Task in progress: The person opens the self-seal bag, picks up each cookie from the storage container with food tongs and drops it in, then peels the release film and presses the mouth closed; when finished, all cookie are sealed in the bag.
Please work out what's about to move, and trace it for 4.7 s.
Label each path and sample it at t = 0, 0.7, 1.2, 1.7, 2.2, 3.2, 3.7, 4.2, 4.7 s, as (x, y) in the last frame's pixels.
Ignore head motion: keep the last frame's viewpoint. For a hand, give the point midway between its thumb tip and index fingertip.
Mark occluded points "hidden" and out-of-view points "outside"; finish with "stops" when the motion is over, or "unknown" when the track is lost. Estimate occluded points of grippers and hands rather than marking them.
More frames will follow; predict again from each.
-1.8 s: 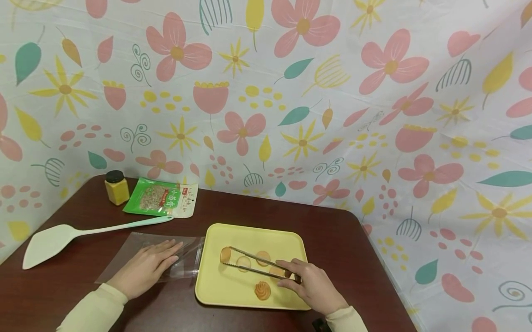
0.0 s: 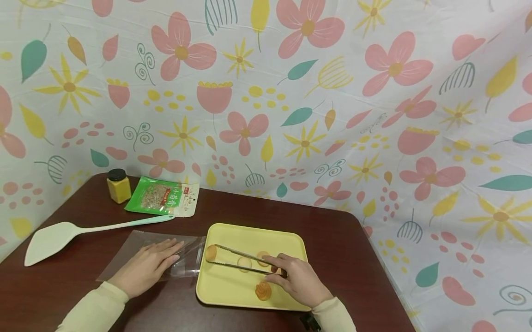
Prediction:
metal food tongs: (247, 262) (241, 262) (231, 262) (222, 264) (213, 265) (211, 261) (246, 259) (284, 260) (293, 267)
round golden cookie: (211, 253) (204, 255) (195, 257) (186, 260) (176, 262) (171, 267) stops
right hand: (270, 269) (265, 269) (256, 268) (247, 269) (236, 269) (234, 266) (268, 265) (304, 268) (316, 276)

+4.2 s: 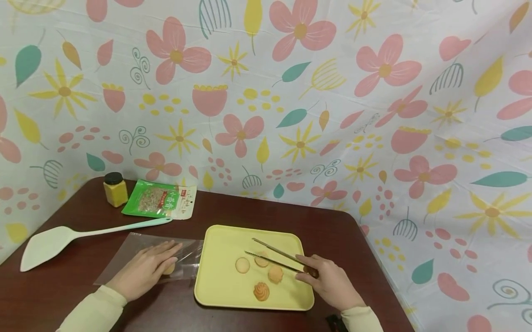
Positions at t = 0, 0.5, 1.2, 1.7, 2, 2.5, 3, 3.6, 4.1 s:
metal food tongs: (281, 259) (291, 267) (291, 269) (290, 270) (290, 270) (290, 268) (279, 264) (268, 264) (259, 265)
round golden cookie: (262, 260) (262, 260) (262, 260) (262, 259) (262, 259) (262, 256) (250, 253) (237, 255) (230, 258)
right hand: (301, 267) (313, 274) (314, 277) (313, 278) (312, 278) (312, 276) (302, 272) (291, 272) (285, 272)

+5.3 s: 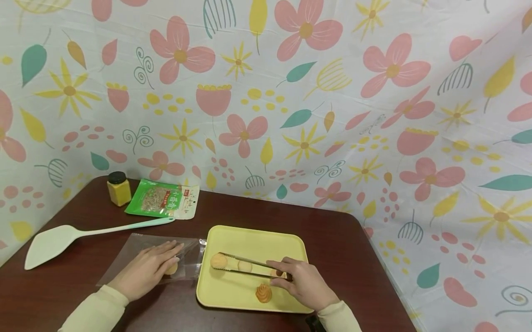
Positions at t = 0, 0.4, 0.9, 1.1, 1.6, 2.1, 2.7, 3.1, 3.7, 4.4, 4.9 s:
metal food tongs: (250, 267) (247, 267) (242, 266) (240, 266) (235, 267) (230, 267) (223, 270) (215, 270) (206, 268) (202, 268) (200, 267)
round golden cookie: (219, 261) (216, 262) (209, 263) (208, 262) (203, 264) (196, 265) (188, 268) (181, 269) (173, 269) stops
right hand: (276, 273) (273, 273) (268, 273) (266, 273) (261, 272) (255, 272) (248, 273) (241, 272) (232, 270) (225, 268) (222, 268)

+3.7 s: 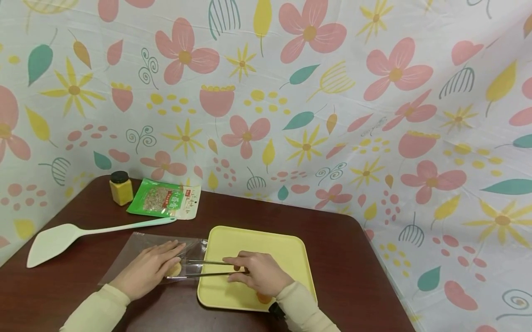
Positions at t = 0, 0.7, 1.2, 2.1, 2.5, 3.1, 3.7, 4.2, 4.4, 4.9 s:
metal food tongs: (208, 268) (203, 268) (201, 268) (209, 266) (222, 265) (251, 262) (274, 266) (280, 271) stops
right hand: (234, 270) (227, 269) (224, 268) (235, 268) (247, 268) (274, 268) (297, 274) (302, 278) stops

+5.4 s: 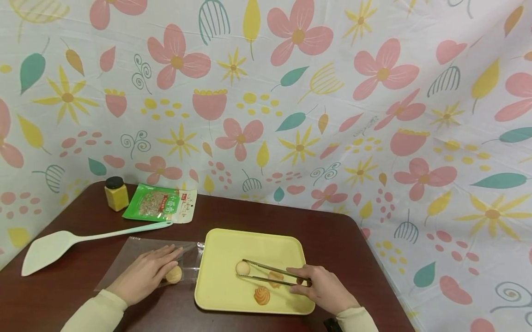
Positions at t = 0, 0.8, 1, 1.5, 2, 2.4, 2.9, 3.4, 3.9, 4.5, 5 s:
metal food tongs: (274, 275) (273, 271) (270, 268) (257, 265) (243, 263) (231, 263) (218, 263) (211, 261) (206, 260) stops
round pale cookie: (243, 268) (243, 265) (239, 261) (227, 260) (211, 259) (199, 260) (185, 260) (180, 260) (178, 259) (175, 260) hidden
right hand: (296, 280) (295, 277) (292, 275) (281, 271) (267, 268) (255, 268) (241, 266) (235, 264) (230, 263) stops

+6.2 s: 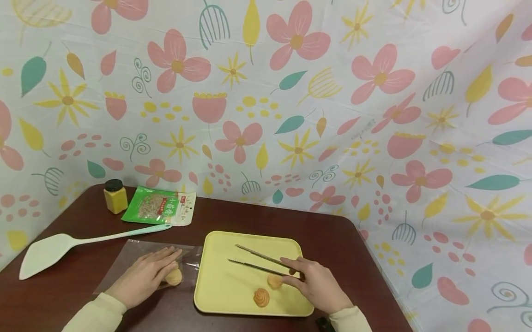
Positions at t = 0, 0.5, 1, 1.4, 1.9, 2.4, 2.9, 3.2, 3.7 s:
metal food tongs: (266, 263) (290, 271) (302, 281) (305, 284) (305, 285) (303, 285) (303, 284) (305, 287) (305, 294)
right hand: (287, 271) (312, 279) (323, 289) (328, 291) (329, 293) (326, 294) (327, 295) (329, 298) (326, 302)

